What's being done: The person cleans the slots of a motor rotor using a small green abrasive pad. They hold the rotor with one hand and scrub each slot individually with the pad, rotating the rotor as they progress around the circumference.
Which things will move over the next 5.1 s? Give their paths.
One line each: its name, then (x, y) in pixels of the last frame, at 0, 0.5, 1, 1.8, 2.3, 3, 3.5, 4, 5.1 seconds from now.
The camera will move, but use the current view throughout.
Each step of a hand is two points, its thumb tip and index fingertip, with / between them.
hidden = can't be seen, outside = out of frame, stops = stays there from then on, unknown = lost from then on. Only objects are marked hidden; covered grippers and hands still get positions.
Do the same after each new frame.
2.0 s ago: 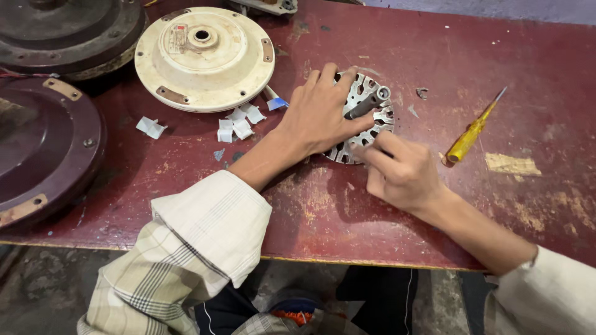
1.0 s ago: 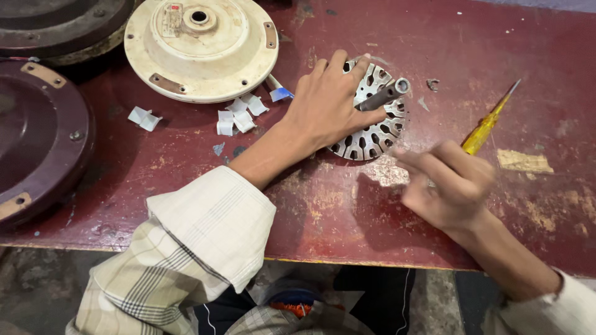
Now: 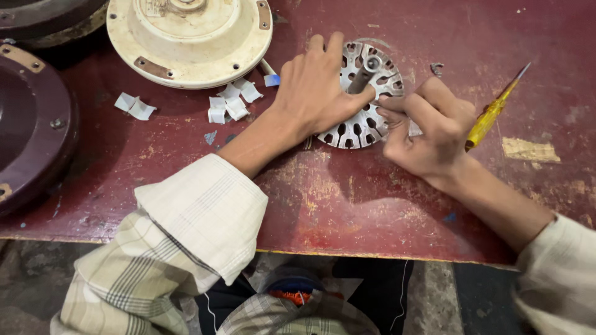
small green-grey abrasive pad: hidden hidden hidden hidden hidden hidden hidden (399, 151) (408, 135)
left hand: (372, 91)/(336, 47) (371, 97)/(338, 50) (373, 98)/(339, 47) (371, 95)/(336, 48) (374, 94)/(340, 45) (373, 95)/(338, 46) (370, 93)/(337, 34) (369, 94)/(339, 35) (371, 93)/(345, 30)
right hand: (397, 108)/(388, 106) (383, 138)/(375, 147) (385, 147)/(370, 147) (384, 153)/(363, 146) (381, 153)/(365, 143) (375, 146)/(362, 135) (380, 139)/(366, 141) (381, 141)/(378, 133) (387, 129)/(388, 124)

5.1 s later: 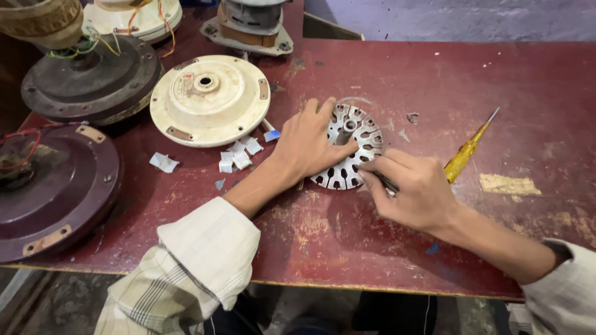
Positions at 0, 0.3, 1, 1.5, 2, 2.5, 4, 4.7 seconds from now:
small green-grey abrasive pad: (384, 181) (396, 171) (385, 181) (387, 192) (388, 203) (372, 201) (364, 173) (389, 177)
right hand: (365, 176)/(366, 172) (373, 167)/(374, 161) (368, 184)/(364, 176) (372, 178)/(369, 176) (369, 181)/(366, 180) (365, 182)/(366, 181) (372, 175)/(365, 170) (368, 185)/(361, 178)

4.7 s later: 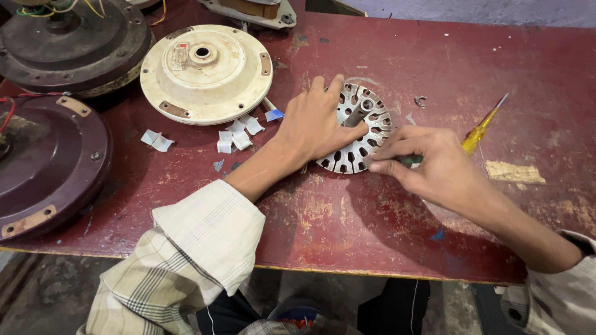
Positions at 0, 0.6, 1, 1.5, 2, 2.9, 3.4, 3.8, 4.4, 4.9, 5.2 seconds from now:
small green-grey abrasive pad: (402, 160) (395, 151) (391, 143) (387, 153) (405, 135) (385, 152) (380, 162) (380, 162) (376, 159) (374, 152) (374, 153)
left hand: (365, 127)/(337, 74) (365, 128)/(338, 77) (368, 127)/(336, 80) (370, 127)/(337, 77) (369, 117)/(323, 84) (369, 113)/(331, 88) (371, 121)/(335, 86) stops
right hand: (379, 168)/(372, 161) (376, 166)/(389, 163) (382, 161)/(395, 163) (380, 164)/(399, 165) (386, 137)/(389, 123) (407, 163)/(385, 150) (399, 169)/(379, 157) (401, 173)/(383, 160) (399, 169)/(379, 157) (394, 162)/(376, 153) (393, 165)/(378, 155)

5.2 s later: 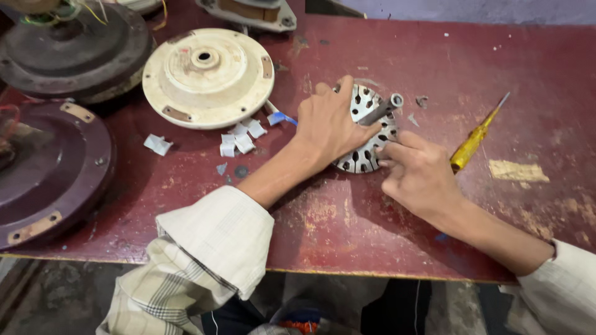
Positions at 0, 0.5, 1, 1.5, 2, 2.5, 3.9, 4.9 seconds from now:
small green-grey abrasive pad: (382, 158) (390, 164) (387, 171) (383, 168) (422, 134) (390, 162) hidden (389, 163)
left hand: (381, 128)/(342, 90) (382, 125)/(343, 87) (381, 127)/(342, 84) (381, 126)/(342, 86) (373, 131)/(350, 91) (378, 134)/(352, 93) (380, 137)/(359, 91) (380, 136)/(353, 93)
right hand: (401, 170)/(386, 160) (413, 167)/(393, 162) (403, 176)/(387, 165) (409, 175)/(389, 163) (434, 138)/(427, 132) (407, 167)/(391, 159) (413, 172)/(388, 165) (413, 167)/(390, 160)

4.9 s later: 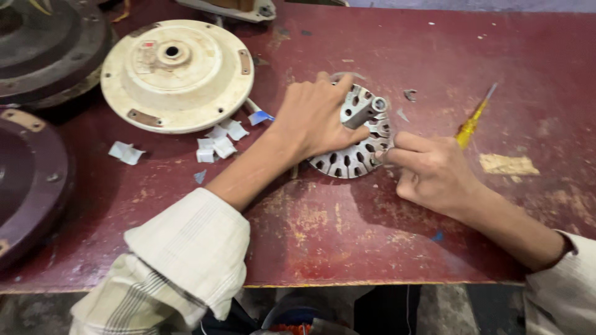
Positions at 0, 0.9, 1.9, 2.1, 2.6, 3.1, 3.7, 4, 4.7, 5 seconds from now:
slotted metal motor rotor with shaft: (346, 129) (346, 129) (348, 129) (348, 131) (359, 128) (339, 129) (340, 128) (340, 128) (335, 125) (336, 124)
small green-grey abrasive pad: (380, 158) (383, 163) (422, 118) (431, 108) (445, 97) (409, 133) (368, 173) (368, 175) (368, 168) (374, 158)
left hand: (369, 129)/(339, 84) (369, 128)/(339, 79) (364, 125)/(337, 81) (360, 128)/(339, 86) (367, 134)/(363, 69) (359, 124)/(321, 91) (364, 129)/(328, 87) (364, 130)/(326, 87) (361, 126)/(321, 89) (361, 123)/(319, 92)
right hand: (405, 161)/(380, 155) (400, 159)/(373, 154) (409, 156)/(388, 155) (439, 109)/(427, 111) (453, 93)/(453, 97) (414, 135)/(397, 133) (382, 176)/(367, 166) (381, 174)/(365, 164) (389, 176)/(372, 168) (389, 171)/(372, 163)

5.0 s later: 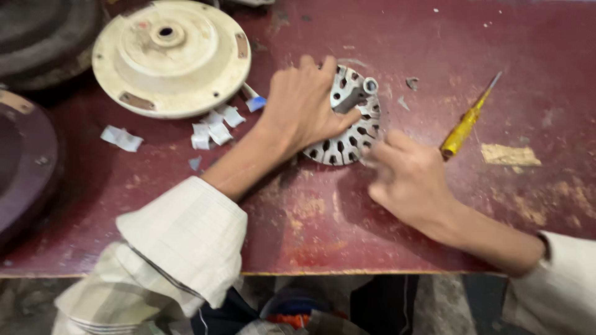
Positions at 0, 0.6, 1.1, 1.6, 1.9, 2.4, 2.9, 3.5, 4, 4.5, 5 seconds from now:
small green-grey abrasive pad: (373, 149) (385, 128) (367, 138) (365, 156) (368, 152) (364, 157) (419, 107) (392, 139) (387, 150) (369, 154) (368, 154)
left hand: (360, 114)/(318, 81) (353, 122)/(334, 65) (357, 116)/(321, 64) (357, 111)/(320, 60) (360, 111)/(323, 66) (359, 112)/(321, 67) (360, 114)/(322, 68) (358, 113)/(323, 59) (358, 113)/(324, 60) (360, 113)/(324, 58) (359, 110)/(322, 69)
right hand: (388, 163)/(371, 154) (404, 130)/(388, 127) (381, 148)/(366, 140) (383, 165)/(366, 152) (390, 159)/(371, 147) (379, 157)/(365, 149) (403, 107)/(400, 106) (377, 144)/(378, 142) (372, 153)/(367, 144) (380, 162)/(363, 147) (381, 163)/(366, 152)

